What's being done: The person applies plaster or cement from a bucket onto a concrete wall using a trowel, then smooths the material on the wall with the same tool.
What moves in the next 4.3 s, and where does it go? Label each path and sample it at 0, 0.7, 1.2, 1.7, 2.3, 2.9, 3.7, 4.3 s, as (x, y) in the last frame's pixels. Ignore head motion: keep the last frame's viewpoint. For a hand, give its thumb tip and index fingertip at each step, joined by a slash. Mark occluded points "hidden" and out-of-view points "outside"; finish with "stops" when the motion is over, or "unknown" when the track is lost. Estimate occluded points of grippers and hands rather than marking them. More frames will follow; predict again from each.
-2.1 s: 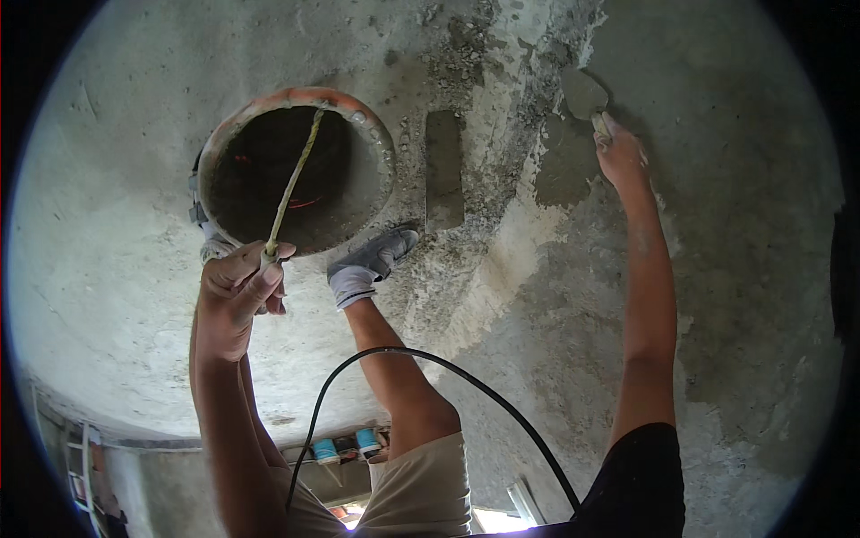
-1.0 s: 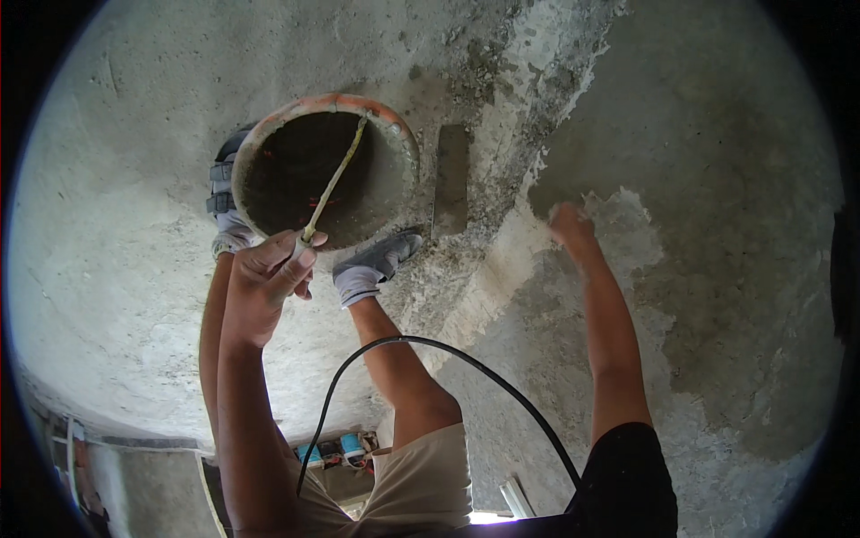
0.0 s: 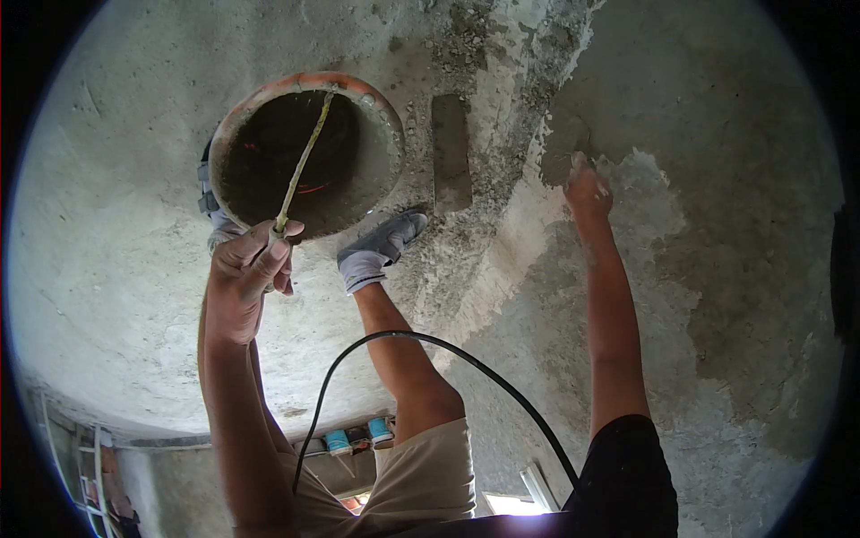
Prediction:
orange cement-coated bucket: (306, 157) (330, 154) (345, 155) (346, 154) (320, 153) (307, 154) (306, 159) (285, 167)
round-tipped trowel with wooden handle: (576, 143) (296, 181) stops
rectangular metal finishing trowel: (450, 152) (450, 152) (430, 147) (396, 139) (565, 122) (558, 204) (542, 234) (551, 245)
right hand: (575, 173)/(581, 169) (398, 260)/(390, 255) (441, 198)/(448, 193) (383, 189)/(403, 178) (587, 147)/(602, 120) (560, 210)/(564, 194) (545, 239)/(550, 230) (553, 241)/(564, 230)

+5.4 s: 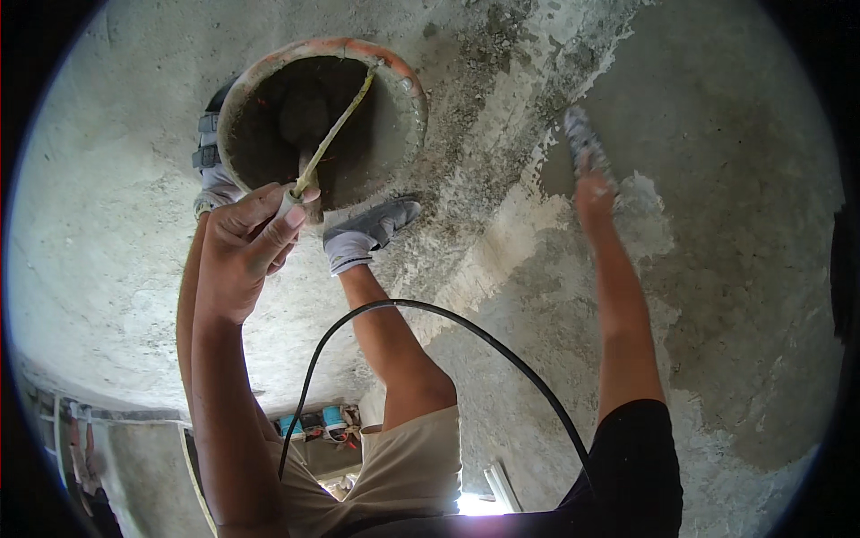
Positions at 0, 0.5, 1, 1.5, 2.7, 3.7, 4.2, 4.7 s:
orange cement-coated bucket: (322, 125) (335, 128) (343, 131) (336, 131) (333, 126) (351, 133) (336, 129) (299, 134)
rectangular metal finishing trowel: (590, 153) (607, 143) (596, 145) (609, 137) (544, 217) (560, 212) (579, 196) (464, 202)
right hand: (586, 183)/(588, 158) (603, 153)/(601, 126) (588, 163)/(580, 134) (615, 148)/(601, 120) (555, 211)/(567, 214) (556, 235)/(564, 218) (571, 231)/(575, 207) (494, 206)/(504, 197)

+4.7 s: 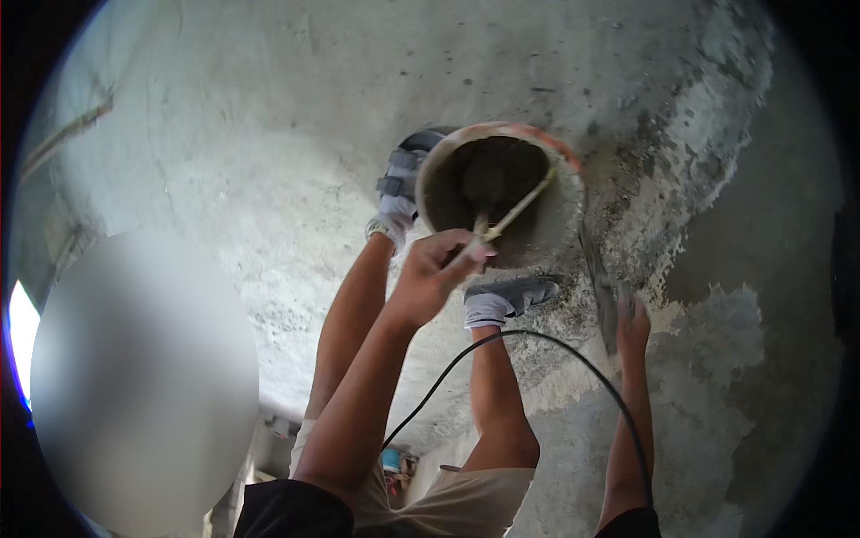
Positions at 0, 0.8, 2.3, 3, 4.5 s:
orange cement-coated bucket: (500, 195) (533, 200) (146, 349) (123, 333) (124, 301)
rectangular metal finishing trowel: (599, 289) (589, 112) (575, 200) stops
left hand: (482, 251)/(488, 257) (467, 248)/(473, 258) (94, 338)/(115, 374) (75, 329)/(87, 318) (100, 296)/(112, 286)
right hand: (622, 299)/(631, 293) (617, 125)/(608, 134) (417, 481)/(412, 483) (319, 449)/(315, 445) (281, 477)/(276, 472)

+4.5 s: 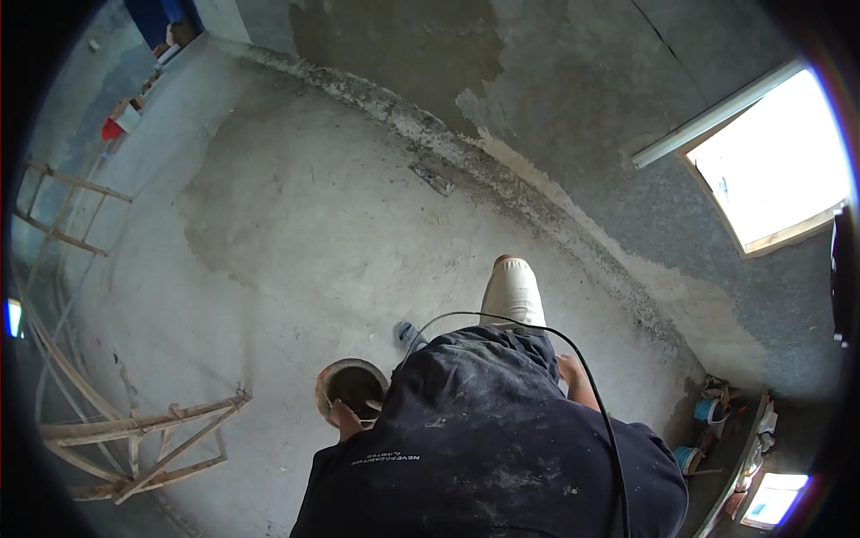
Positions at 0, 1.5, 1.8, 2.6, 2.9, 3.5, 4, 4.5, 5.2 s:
orange cement-coated bucket: (353, 391) (352, 342) (366, 296) (390, 286) (378, 245) (471, 53) (554, 52) (558, 37) (536, 46)
round-tipped trowel with wooden handle: (370, 402) (370, 402) (370, 402) (370, 402) (370, 402) (370, 402) (530, 85) (534, 79) (520, 83)
left hand: (332, 396)/(338, 398) (330, 360)/(333, 365) (336, 315)/(345, 324) (366, 299)/(374, 301) (348, 236)/(352, 233) (433, 38)/(447, 58) (510, 12)/(523, 37) (543, 25)/(555, 43) (569, 45)/(584, 60)
right hand: (554, 355)/(551, 364) (558, 325)/(555, 332) (574, 261)/(574, 269) (577, 268)/(577, 275) (562, 206)/(562, 212) (556, 102)/(553, 103) (534, 107)/(535, 108) (557, 95)/(553, 91) (542, 82)/(537, 87)

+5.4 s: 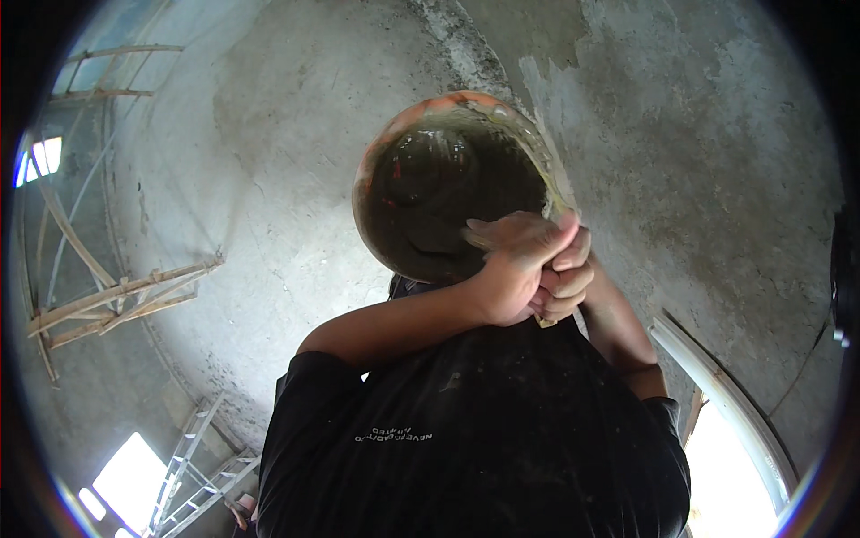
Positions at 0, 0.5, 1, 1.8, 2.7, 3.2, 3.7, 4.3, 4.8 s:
orange cement-coated bucket: (457, 186) (431, 199) (434, 197) (471, 204) (480, 218) (479, 225) (480, 219) (484, 228) (499, 227)
round-tipped trowel with wooden handle: (447, 238) (455, 230) (467, 226) (505, 140) (515, 142) (505, 147) (494, 143) (510, 201) (508, 170)
left hand: (566, 208)/(561, 268) (526, 188)/(532, 255) (541, 190)/(543, 253) (595, 263)/(577, 308) (594, 295)/(572, 334) (589, 302)/(566, 343) (587, 310)/(567, 343) (585, 291)/(565, 332) (594, 301)/(572, 338)
right hand: (505, 242)/(508, 232) (497, 241)/(508, 238) (509, 243)/(513, 234) (522, 196)/(527, 207) (523, 225)/(532, 204) (530, 223)/(529, 197) (521, 223)/(519, 197) (535, 248)/(534, 241) (536, 238)/(539, 220)

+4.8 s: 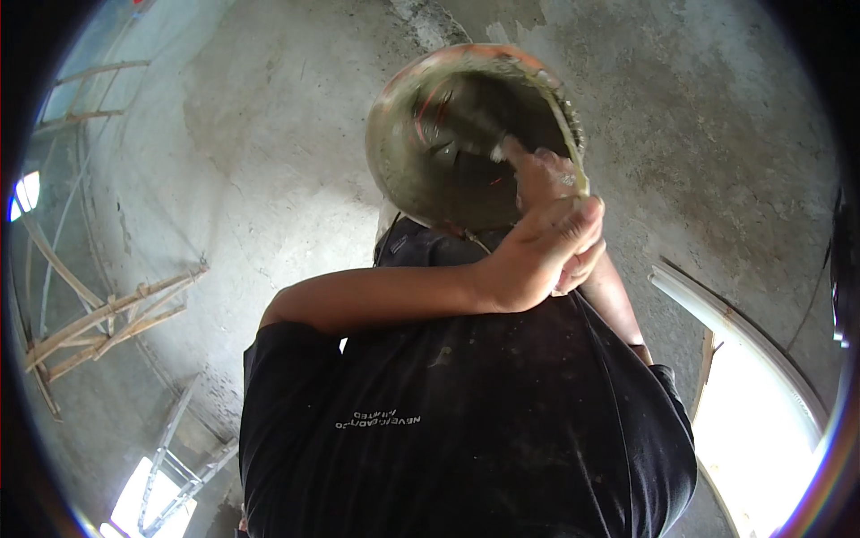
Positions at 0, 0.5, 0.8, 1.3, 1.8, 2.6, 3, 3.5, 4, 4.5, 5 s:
orange cement-coated bucket: (473, 137) (483, 122) (477, 121) (449, 139) (411, 152) (390, 181) (370, 192) (386, 164) (491, 88) (459, 85) (383, 66)
round-tipped trowel with wooden handle: (484, 134) (490, 173) (506, 109) (479, 122) (484, 127) (426, 185) (402, 198) (377, 177) (517, 158) (456, 148) (440, 117)
left hand: (591, 202)/(574, 254) (554, 181)/(547, 235) (563, 223)/(545, 255) (551, 294)/(534, 248) (510, 253)/(567, 224) (559, 233)/(559, 220) (519, 231)/(526, 203) (374, 131)/(429, 138) (377, 60)/(457, 96) (356, 22)/(417, 61) (323, 42)/(352, 70)
right hand: (518, 174)/(519, 158) (513, 199)/(507, 172) (555, 156)/(547, 127) (535, 161)/(522, 141) (548, 143)/(534, 126) (466, 189)/(463, 173) (439, 204)/(426, 188) (492, 186)/(485, 170) (545, 208)/(550, 197) (487, 186)/(499, 177) (457, 163)/(475, 158)

